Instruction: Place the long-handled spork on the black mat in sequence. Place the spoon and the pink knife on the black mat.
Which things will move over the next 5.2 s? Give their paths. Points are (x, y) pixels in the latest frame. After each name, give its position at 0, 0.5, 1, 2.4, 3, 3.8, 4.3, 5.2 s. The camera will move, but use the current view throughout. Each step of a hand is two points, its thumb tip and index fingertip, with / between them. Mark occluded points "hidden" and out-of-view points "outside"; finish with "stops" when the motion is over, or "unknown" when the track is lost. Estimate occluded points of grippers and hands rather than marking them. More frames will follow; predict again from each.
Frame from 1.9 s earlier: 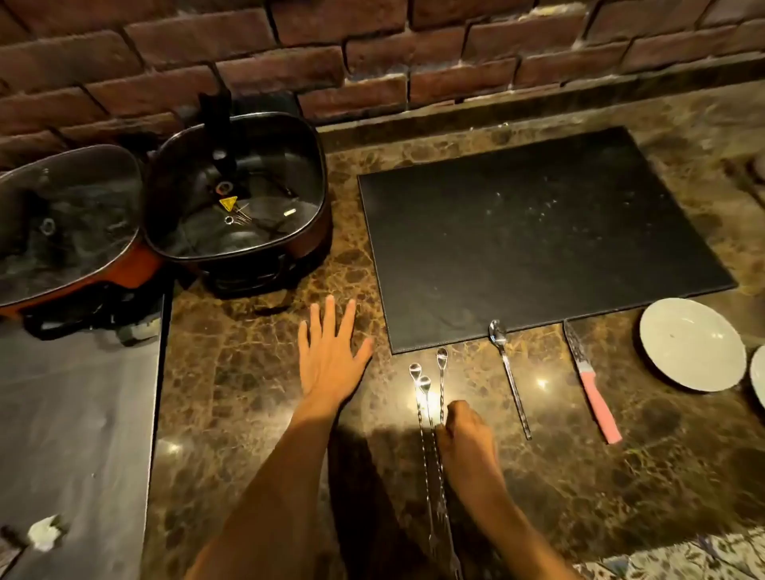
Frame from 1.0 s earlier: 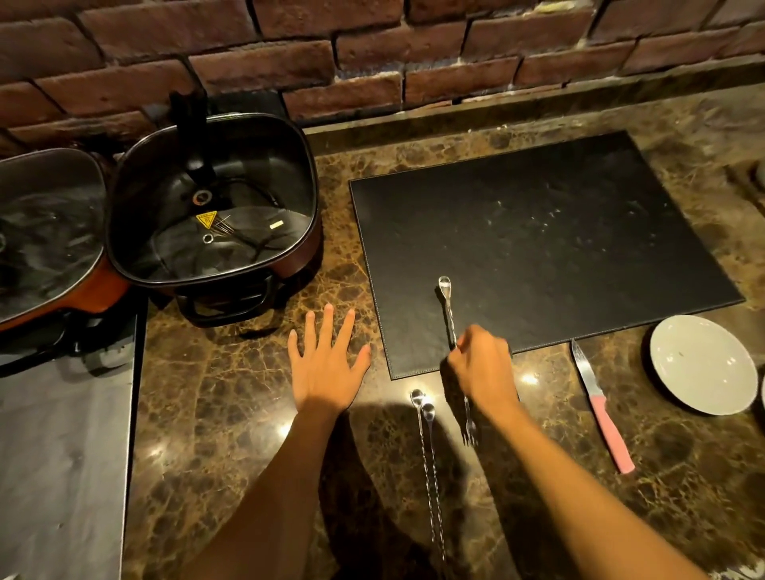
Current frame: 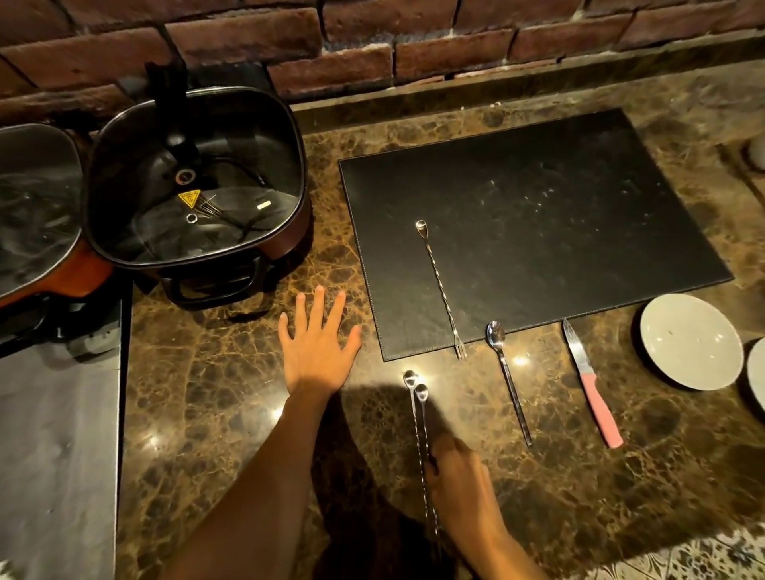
long twisted metal spork: (429, 466) (442, 415) (416, 297) stops
long twisted metal spork: (421, 462) (421, 462) (421, 462) (387, 312) (387, 305) stops
metal spoon: (509, 381) (509, 381) (509, 381) (509, 381) (509, 381) (522, 356) (511, 267) (507, 265)
left hand: (353, 325)/(335, 292) (352, 325)/(334, 292) (350, 326)/(336, 295) (349, 325)/(335, 295) (350, 327)/(336, 296) (351, 328)/(334, 301) (438, 391)/(423, 346) (539, 401)/(530, 357)
right hand: (436, 463)/(430, 455) (445, 405)/(441, 401) (413, 275)/(418, 271) (389, 295)/(390, 295) (427, 309)/(429, 313) (527, 364)/(528, 371) (518, 261)/(520, 265) (588, 363)/(597, 368)

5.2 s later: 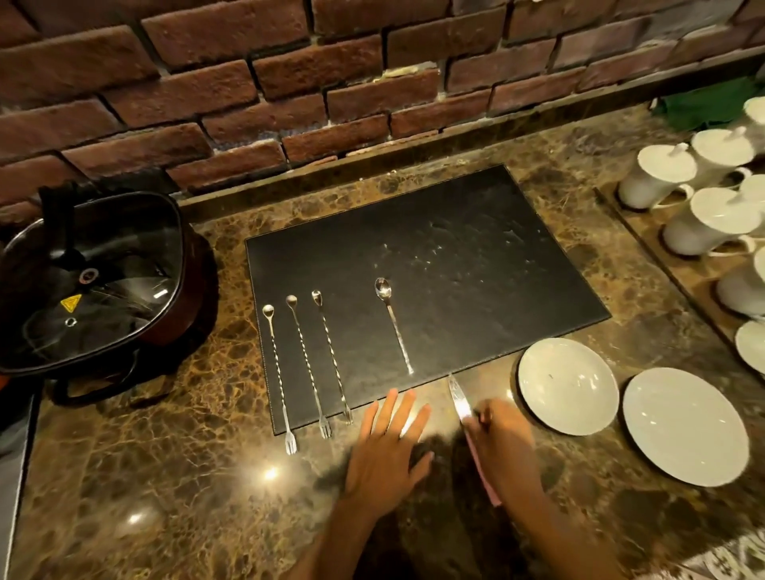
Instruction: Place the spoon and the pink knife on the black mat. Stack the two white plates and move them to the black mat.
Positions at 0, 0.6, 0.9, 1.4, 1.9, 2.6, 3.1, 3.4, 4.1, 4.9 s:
pink-handled knife: (472, 437) (493, 431) (494, 431) (482, 329) (455, 303) stops
larger white plate: (685, 426) (685, 426) (685, 426) (685, 426) (685, 426) (685, 426) (675, 424) (664, 402) (563, 381) (534, 279)
left hand: (429, 461)/(424, 414) (455, 445)/(448, 399) (455, 441)/(442, 402) (481, 424)/(471, 388) (483, 424)/(473, 383) (565, 431)/(549, 396) (647, 447)/(647, 435) (630, 422)/(639, 418) (536, 412)/(555, 404) (506, 298)/(515, 286)
right hand: (467, 418)/(475, 423) (478, 424)/(486, 418) (489, 439)/(497, 426) (482, 338)/(489, 339) (454, 305)/(463, 302) (682, 385)/(670, 381) (743, 420)/(724, 418) (721, 394)/(709, 385) (613, 366)/(602, 366) (580, 269)/(568, 269)

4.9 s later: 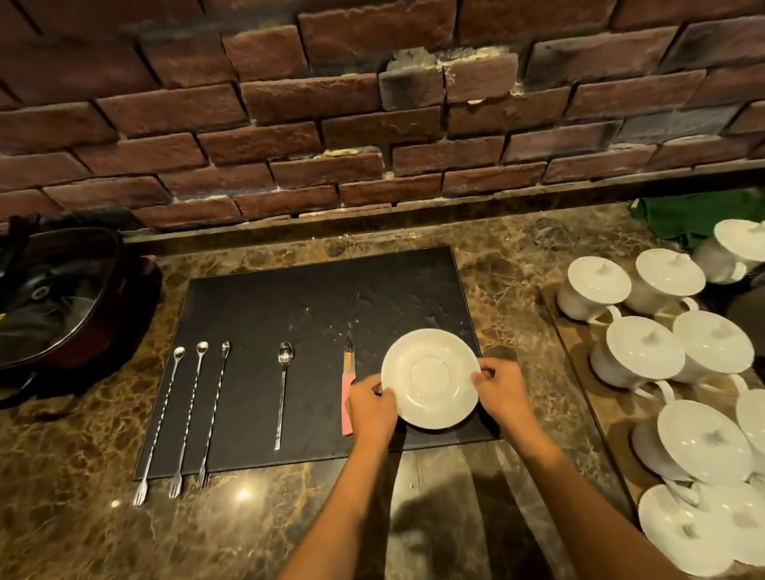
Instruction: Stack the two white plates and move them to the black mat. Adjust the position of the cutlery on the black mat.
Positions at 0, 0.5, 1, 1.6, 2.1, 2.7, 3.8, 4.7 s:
long twisted metal spork: (189, 419) (189, 419) (189, 419) (189, 419) (189, 419) (189, 419) (189, 419) (184, 402)
long twisted metal spork: (160, 423) (160, 423) (160, 423) (160, 423) (160, 423) (159, 422) (166, 402) (165, 401)
larger white plate: (430, 378) (449, 381) (452, 384) stops
left hand: (385, 394)/(397, 384) (407, 391)/(419, 385) (387, 401)/(389, 390) (110, 478)/(102, 447) (120, 401)/(130, 372) (144, 400)/(149, 371) (143, 399)/(142, 369) (144, 398)/(142, 369)
right hand: (478, 378)/(464, 376) (492, 382)/(481, 378) (499, 384)/(489, 381) (333, 500)/(321, 496) (198, 454)/(174, 457) (158, 417)/(155, 417) (162, 392)/(165, 392) (184, 400)/(184, 403)

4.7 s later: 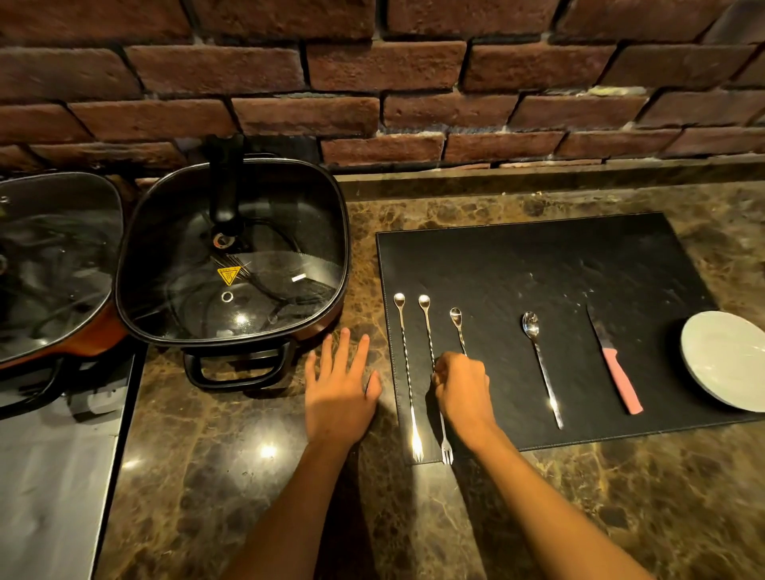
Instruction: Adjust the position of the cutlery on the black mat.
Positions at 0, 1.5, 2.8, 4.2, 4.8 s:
long twisted metal spork: (471, 383) (461, 367) stops
pink-handled knife: (612, 358) (612, 358) (612, 358) (617, 356) (577, 358)
left hand: (369, 371)/(359, 337) (369, 371)/(358, 338) (570, 525)/(565, 468) (566, 516)/(560, 463) (596, 516)/(590, 466)
right hand: (447, 376)/(442, 378) (470, 364)/(465, 368) (580, 395)/(570, 394) (622, 368)/(632, 364) (581, 379)/(587, 371)

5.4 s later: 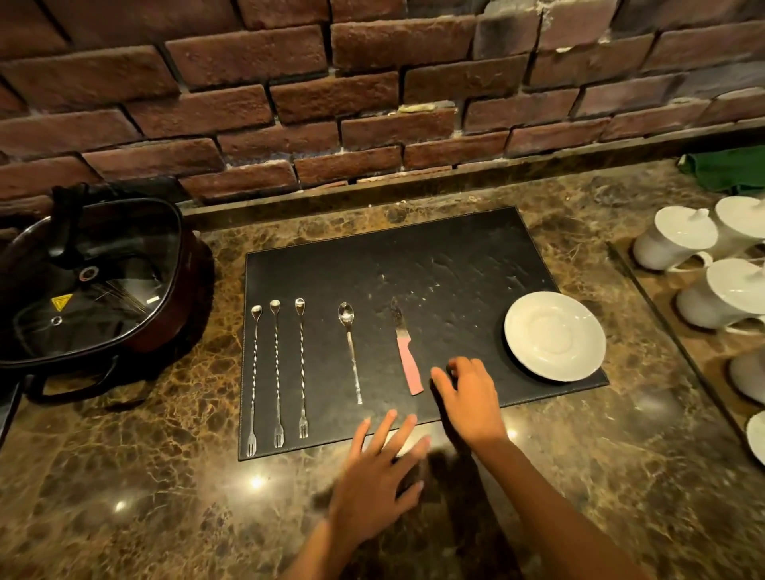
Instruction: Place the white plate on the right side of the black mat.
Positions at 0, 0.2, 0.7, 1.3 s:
larger white plate: (555, 336) (554, 335) (543, 339) (489, 314)
left hand: (421, 489)/(424, 446) (442, 452)/(444, 430) (525, 359)/(519, 332) (478, 331)/(472, 308)
right hand: (437, 369)/(446, 374) (542, 364)/(534, 363) (602, 347)/(585, 324) (534, 317)/(524, 293)

